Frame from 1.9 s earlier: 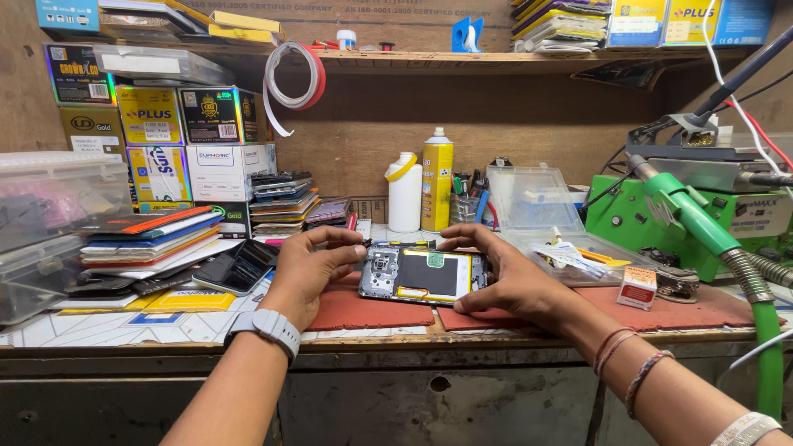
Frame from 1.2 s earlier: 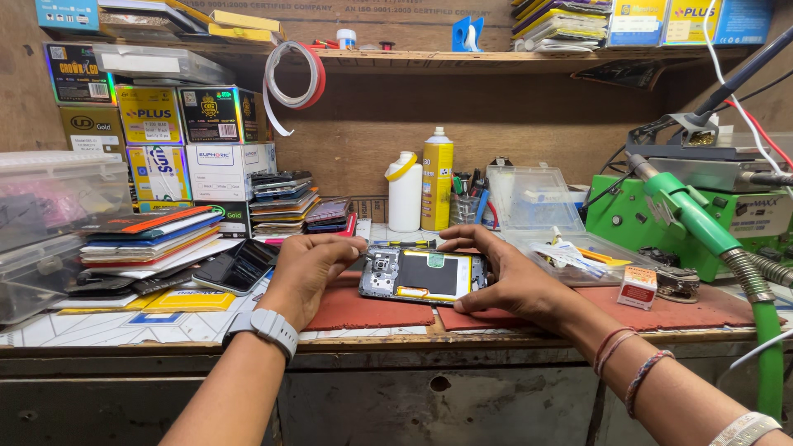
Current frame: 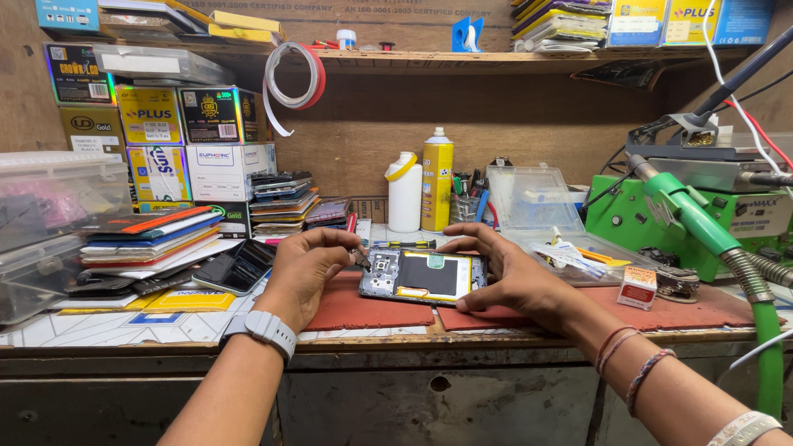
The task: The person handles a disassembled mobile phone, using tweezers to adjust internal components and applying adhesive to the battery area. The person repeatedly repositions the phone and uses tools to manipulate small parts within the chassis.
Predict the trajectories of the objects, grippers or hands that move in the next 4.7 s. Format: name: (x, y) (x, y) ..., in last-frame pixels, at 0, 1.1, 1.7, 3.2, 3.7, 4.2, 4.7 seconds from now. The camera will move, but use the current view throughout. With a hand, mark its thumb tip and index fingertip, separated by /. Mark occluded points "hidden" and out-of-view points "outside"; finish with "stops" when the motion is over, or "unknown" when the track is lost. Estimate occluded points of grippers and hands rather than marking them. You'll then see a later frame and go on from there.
disassembled smartphone: (424, 275) (425, 284) (426, 284) (426, 291) (433, 289) stops
small flat metal piece: (361, 259) (361, 258) (366, 247) (363, 247) (441, 257) (447, 259) (446, 261)
left hand: (349, 257)/(356, 239) (350, 257)/(357, 243) (351, 248)/(357, 241) (348, 242)/(352, 244) (430, 249)/(434, 245) (435, 254)/(442, 247) (430, 255)/(434, 246)
right hand: (464, 310)/(445, 237) (486, 256)/(457, 233) (481, 273)/(452, 239) (471, 289)/(439, 258) (455, 265)/(444, 253) (466, 261)/(459, 257) (469, 262)/(464, 258)

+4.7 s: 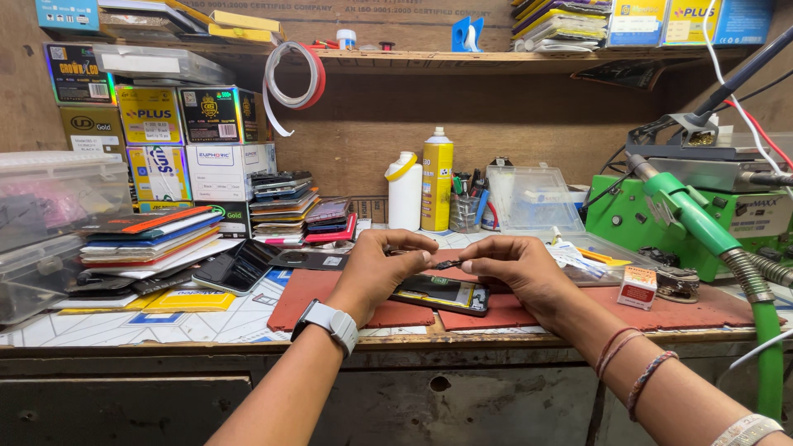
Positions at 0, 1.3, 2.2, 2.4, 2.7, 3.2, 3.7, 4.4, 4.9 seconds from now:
small flat metal piece: (446, 264) (448, 263) (445, 262) (446, 261) (453, 262) (468, 283) (428, 256) (409, 239) (396, 227)
left hand: (430, 258)/(434, 249) (433, 259)/(439, 248) (419, 245)/(426, 245) (410, 240)/(418, 240) (434, 254)/(442, 250) (460, 297)/(457, 281) (424, 268)/(420, 265) (421, 233)/(421, 233) (395, 236)/(392, 235)
right hand: (469, 264)/(463, 261) (468, 270)/(465, 264) (468, 262)/(465, 261) (467, 259)/(465, 259) (471, 256)/(464, 258) (472, 266)/(472, 275) (482, 255)/(472, 269) (455, 314)/(442, 271) (434, 307)/(458, 269)

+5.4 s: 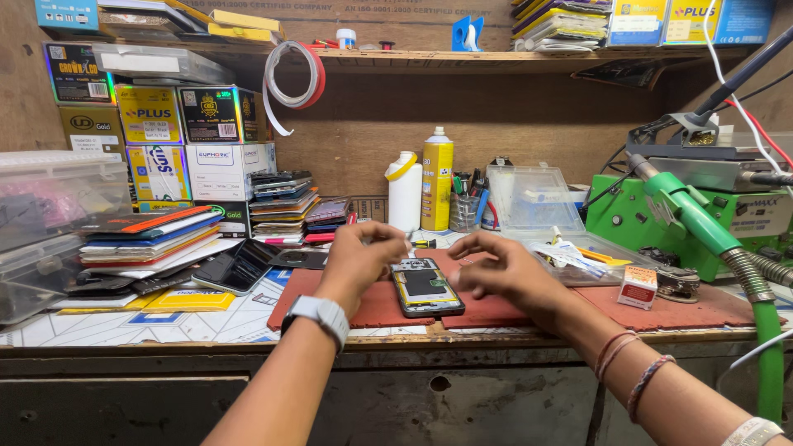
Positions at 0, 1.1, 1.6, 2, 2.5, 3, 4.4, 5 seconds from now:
small flat metal piece: (409, 245) (429, 306) (424, 301) stops
left hand: (407, 245)/(407, 239) (412, 308)/(413, 302) (407, 302)/(408, 296) stops
right hand: (460, 276)/(453, 259) (450, 303)/(445, 302) (448, 300)/(441, 300) stops

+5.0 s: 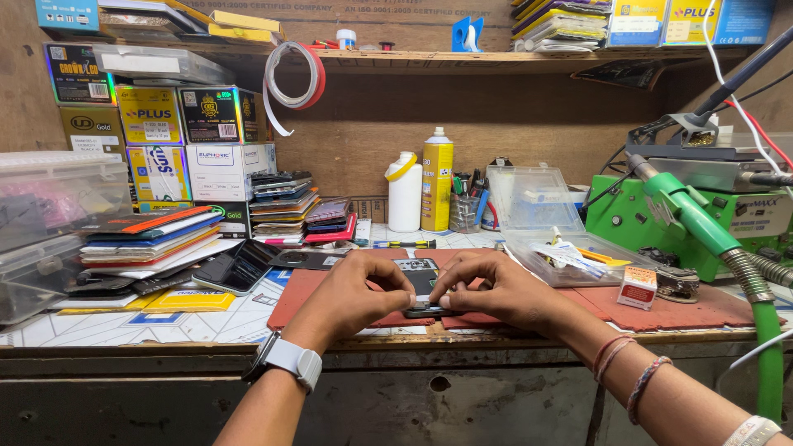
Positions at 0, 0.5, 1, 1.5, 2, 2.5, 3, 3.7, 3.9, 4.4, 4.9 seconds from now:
small flat metal piece: (423, 301) (420, 303) (402, 292) (398, 277) (428, 304) (426, 298) (399, 279) (401, 278) (398, 276) hidden hidden
left hand: (409, 299)/(407, 299) (387, 289)/(405, 299) (386, 275)/(405, 283) (384, 269)/(392, 281) (419, 312)/(421, 301) (414, 300)/(414, 295) (396, 275)/(395, 268) (395, 275)/(396, 270) (392, 272)/(391, 269) (378, 277)/(370, 281) (383, 276)/(374, 279)
right hand: (446, 303)/(436, 302) (448, 300)/(435, 302) (460, 278)/(445, 279) (459, 278)/(456, 288) (456, 283)/(452, 290) (456, 283)/(451, 289) (456, 283)/(450, 288) (455, 285)/(452, 290) (455, 285)/(451, 289) (456, 285)/(452, 289) (468, 277)/(468, 280)

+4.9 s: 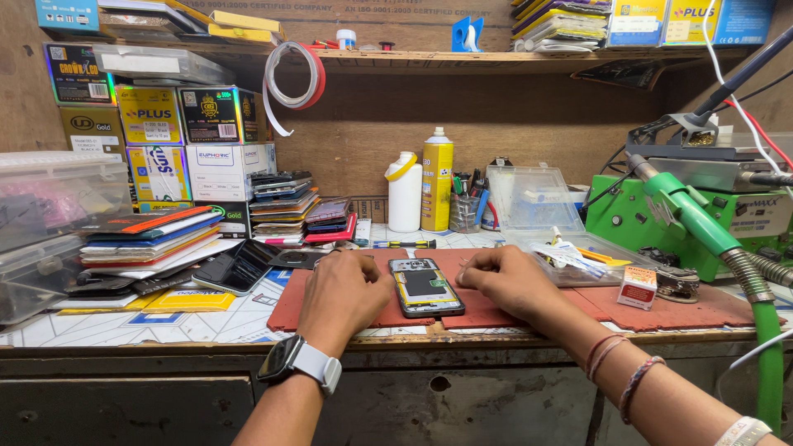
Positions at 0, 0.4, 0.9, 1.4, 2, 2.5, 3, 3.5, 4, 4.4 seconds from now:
disassembled smartphone: (424, 285) (423, 284) (422, 274) (429, 244) (425, 229) stops
left hand: (383, 277)/(374, 280) (390, 288)/(388, 284) (410, 304)/(397, 292) (402, 274)/(397, 264) (420, 253)/(414, 248) stops
right hand: (467, 278)/(468, 281) (466, 289)/(453, 287) (456, 279)/(446, 268) (470, 269)/(460, 246) (470, 270)/(463, 249) (469, 272)/(463, 256) stops

